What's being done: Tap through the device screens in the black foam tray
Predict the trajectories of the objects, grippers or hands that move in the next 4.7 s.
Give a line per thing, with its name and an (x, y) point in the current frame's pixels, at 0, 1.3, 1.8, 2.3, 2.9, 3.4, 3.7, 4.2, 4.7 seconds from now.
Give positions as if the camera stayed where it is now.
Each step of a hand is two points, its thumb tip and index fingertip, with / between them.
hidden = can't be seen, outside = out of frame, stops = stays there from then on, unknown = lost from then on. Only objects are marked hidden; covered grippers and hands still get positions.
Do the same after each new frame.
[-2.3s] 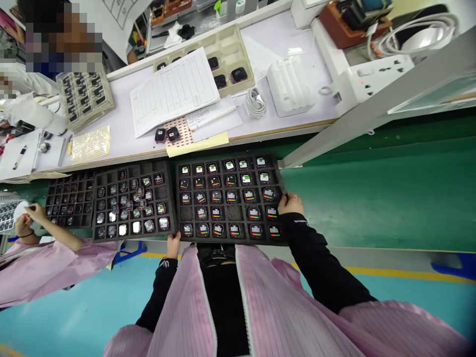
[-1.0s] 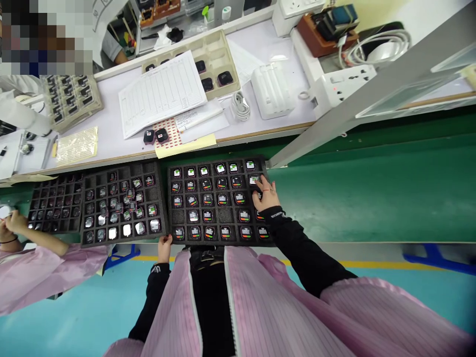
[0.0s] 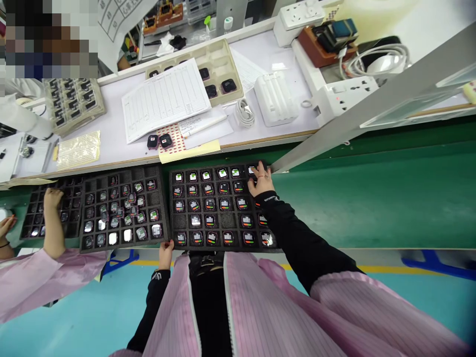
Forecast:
right hand: (250, 181)/(259, 161) (250, 183)/(256, 163) (250, 182)/(257, 163) (247, 182)/(249, 165) (238, 184)/(241, 162) (237, 186)/(239, 166) (228, 188)/(227, 168) (223, 185)/(224, 166) (208, 189)/(204, 172)

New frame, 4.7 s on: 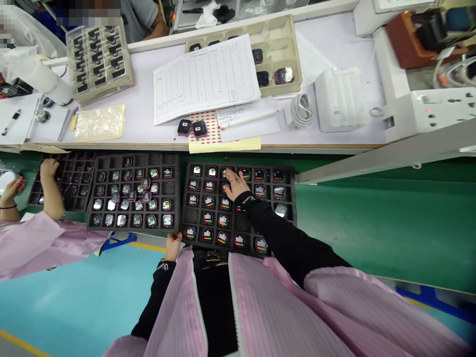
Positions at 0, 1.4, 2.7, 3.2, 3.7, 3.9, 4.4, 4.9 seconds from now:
right hand: (226, 186)/(226, 167) (200, 183)/(196, 168) (289, 226)/(289, 222) (251, 236)/(250, 218) (212, 253)/(208, 236) (217, 255)/(214, 236) (225, 254)/(226, 235) (232, 254)/(243, 236)

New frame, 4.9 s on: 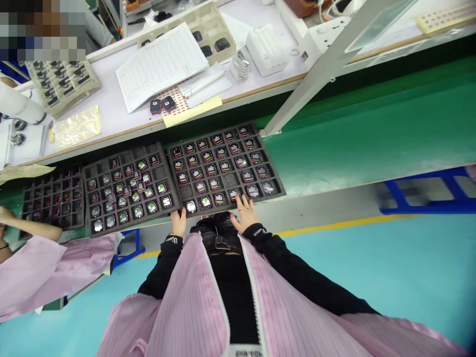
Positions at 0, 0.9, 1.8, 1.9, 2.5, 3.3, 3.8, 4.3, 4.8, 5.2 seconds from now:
left hand: (183, 209)/(182, 206) (187, 200)/(187, 200) (198, 195)/(192, 189) (197, 196)/(192, 190) (197, 195)/(193, 191) (202, 190)/(191, 191) (195, 192)/(191, 191) (189, 193)/(189, 190) stops
right hand: (233, 214)/(237, 195) (252, 207)/(257, 190) (261, 188)/(268, 171) (261, 189)/(266, 172) (247, 195)/(244, 179) (229, 203)/(222, 190) (236, 206)/(224, 192) (267, 197)/(261, 184) (269, 204)/(271, 188) (257, 205)/(254, 191)

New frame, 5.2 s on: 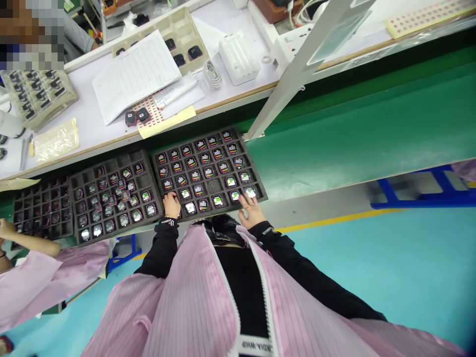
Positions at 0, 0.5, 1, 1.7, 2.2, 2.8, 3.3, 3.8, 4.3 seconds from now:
right hand: (239, 211)/(237, 196) (213, 211)/(207, 197) (213, 209)/(206, 195) (208, 207)/(200, 189) (214, 212)/(203, 197) (210, 210)/(203, 194) (212, 208)/(205, 194) (235, 181)/(236, 166) (244, 178)/(248, 167)

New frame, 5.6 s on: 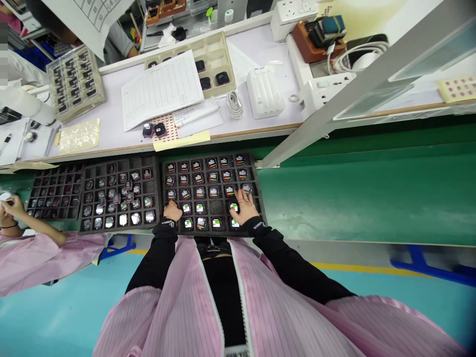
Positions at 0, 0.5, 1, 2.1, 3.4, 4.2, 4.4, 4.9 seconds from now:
left hand: (177, 213)/(176, 207) (176, 212)/(177, 208) (178, 212)/(172, 201) (175, 201)/(169, 189) stops
right hand: (232, 208)/(236, 190) (216, 213)/(217, 191) (202, 215)/(198, 194) (190, 201)/(188, 182) (197, 206)/(194, 186) (204, 215)/(200, 196) (205, 215)/(201, 195) (201, 201)/(201, 181)

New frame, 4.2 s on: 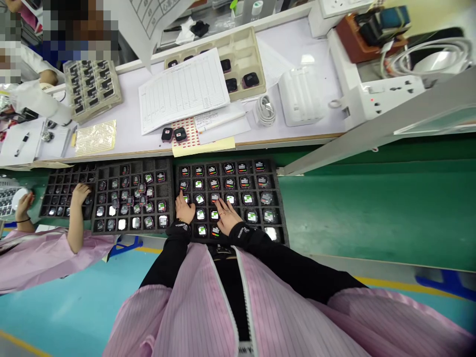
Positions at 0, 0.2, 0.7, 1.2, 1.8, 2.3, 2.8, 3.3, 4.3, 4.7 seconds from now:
right hand: (220, 221)/(215, 201) (220, 222)/(216, 200) (216, 206)/(217, 186) (225, 205)/(232, 186) (242, 201)/(254, 182) (257, 196)/(269, 179) (256, 181)/(264, 163) (246, 186)/(248, 165) (233, 186)/(236, 163) (226, 189)/(227, 167)

